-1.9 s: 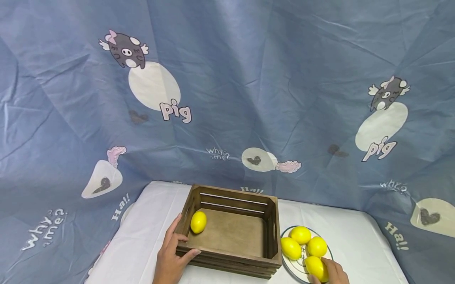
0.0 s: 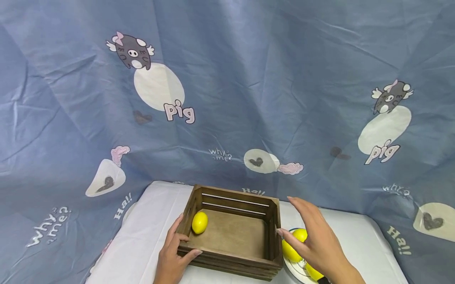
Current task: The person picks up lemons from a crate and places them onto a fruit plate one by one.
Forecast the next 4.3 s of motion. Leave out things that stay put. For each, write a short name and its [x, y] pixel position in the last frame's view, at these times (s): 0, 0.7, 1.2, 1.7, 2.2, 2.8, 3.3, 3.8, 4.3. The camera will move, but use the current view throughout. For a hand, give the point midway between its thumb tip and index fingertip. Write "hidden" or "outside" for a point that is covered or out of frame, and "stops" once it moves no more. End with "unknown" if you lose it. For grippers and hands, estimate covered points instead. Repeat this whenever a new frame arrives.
yellow lemon: [200, 222] [200, 222] [200, 222] [200, 222] [199, 224] [205, 229] [208, 230] [206, 225] [217, 212]
right hand: [279, 215] [228, 220] [205, 219] [198, 221] [193, 228] [199, 231] [202, 232] [201, 228] [210, 216]

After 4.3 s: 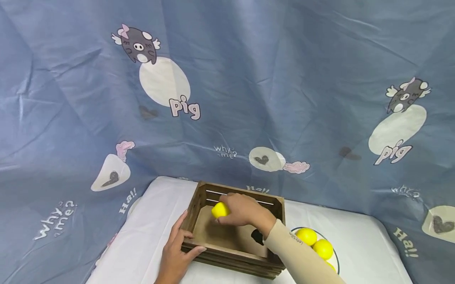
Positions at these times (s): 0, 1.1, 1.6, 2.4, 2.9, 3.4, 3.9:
yellow lemon: [221, 210] [295, 219] [317, 247] [307, 272] [304, 270] stops
right hand: [214, 214] [283, 216] [304, 243] [298, 269] stops

